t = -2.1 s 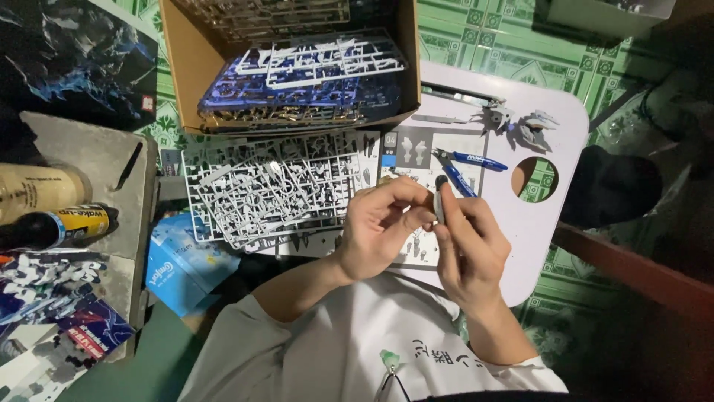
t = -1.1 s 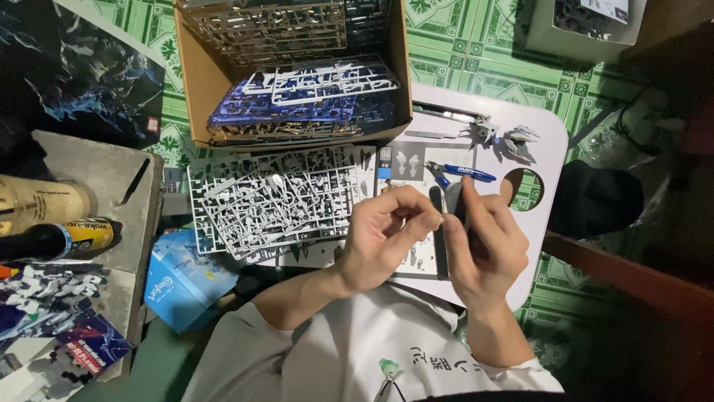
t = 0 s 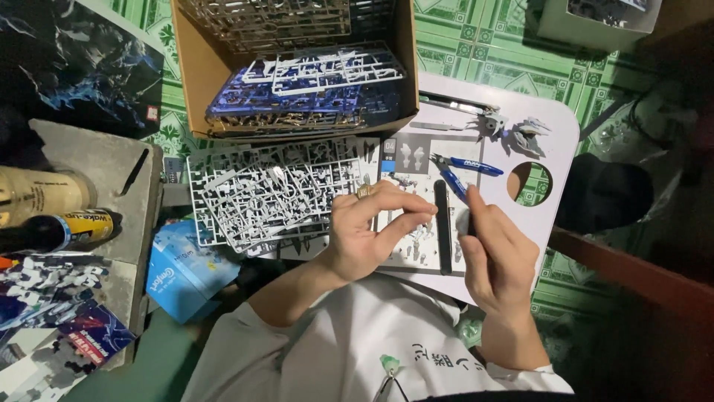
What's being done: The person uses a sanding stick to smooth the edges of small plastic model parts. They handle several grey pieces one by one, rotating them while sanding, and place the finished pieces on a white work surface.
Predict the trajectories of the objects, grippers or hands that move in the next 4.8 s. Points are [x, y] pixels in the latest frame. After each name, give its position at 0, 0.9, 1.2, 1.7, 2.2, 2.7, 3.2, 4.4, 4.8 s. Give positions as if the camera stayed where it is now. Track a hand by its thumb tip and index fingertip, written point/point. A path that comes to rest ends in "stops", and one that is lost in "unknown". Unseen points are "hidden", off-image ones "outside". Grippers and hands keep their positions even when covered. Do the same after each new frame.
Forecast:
grey sanding stick: [465, 221] [441, 222] [434, 217] [443, 210] [471, 206] [467, 205] [465, 206] [459, 249] [448, 241]
small grey plastic model part: [434, 212] [426, 215] [420, 208] [422, 182] hidden hidden hidden hidden hidden
left hand: [430, 213]/[432, 210] [427, 220]/[428, 213] [422, 213]/[425, 208] [418, 184]/[421, 178] [388, 202]/[396, 196] [383, 194]/[390, 198] [378, 197]/[383, 203] [434, 231]/[439, 225] [437, 236]/[441, 228]
right hand: [473, 231]/[473, 195] [439, 232]/[438, 209] [430, 225]/[428, 203] [442, 220]/[443, 196] [471, 214]/[473, 190] [468, 216]/[470, 193] [461, 219]/[466, 196] [455, 259]/[470, 235] [451, 253]/[457, 235]

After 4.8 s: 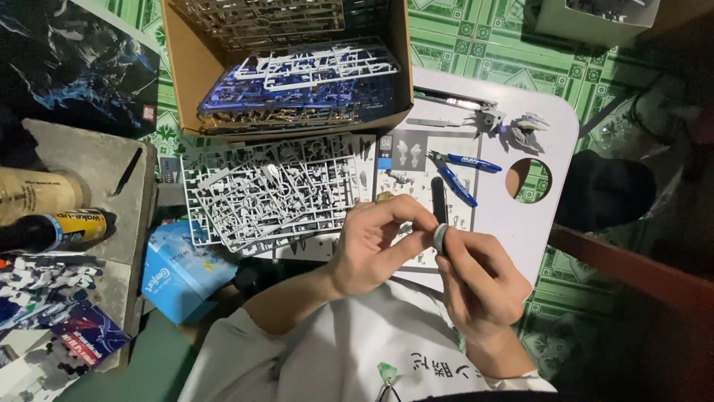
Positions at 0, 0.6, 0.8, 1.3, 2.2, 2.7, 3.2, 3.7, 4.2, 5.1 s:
grey sanding stick: [441, 240] [426, 220] [421, 217] [430, 224] [424, 222] [449, 234] [445, 234] [442, 237] [435, 227] [440, 227]
small grey plastic model part: [432, 232] [418, 214] [414, 206] [420, 212] [416, 214] [421, 217] [417, 230] [422, 222] [422, 225] [421, 213]
left hand: [428, 234]/[433, 226] [414, 214]/[418, 211] [409, 206]/[411, 202] [414, 213]/[418, 209] [411, 213]/[417, 209] [414, 219]/[417, 213] [412, 229]/[418, 224] [415, 228]/[420, 216] [419, 231]/[420, 218] [416, 223]/[421, 202]
right hand: [444, 252]/[449, 234] [430, 233]/[435, 214] [428, 230]/[429, 212] [443, 229]/[440, 217] [435, 227]/[433, 219] [460, 241]/[460, 226] [449, 245]/[457, 226] [451, 239]/[456, 232] [443, 226]/[447, 224] [441, 240]/[447, 216]

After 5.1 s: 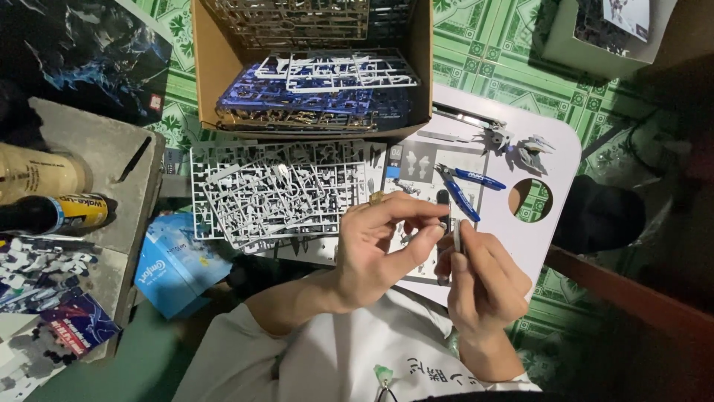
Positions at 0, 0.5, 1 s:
grey sanding stick: [457, 238] [455, 240] [439, 225]
small grey plastic model part: [443, 222] [438, 229] [428, 218]
left hand: [437, 232]/[444, 212] [433, 229]/[433, 222] [425, 222]/[428, 214]
right hand: [457, 250]/[465, 227] [453, 253]/[464, 227] [440, 232]/[444, 214]

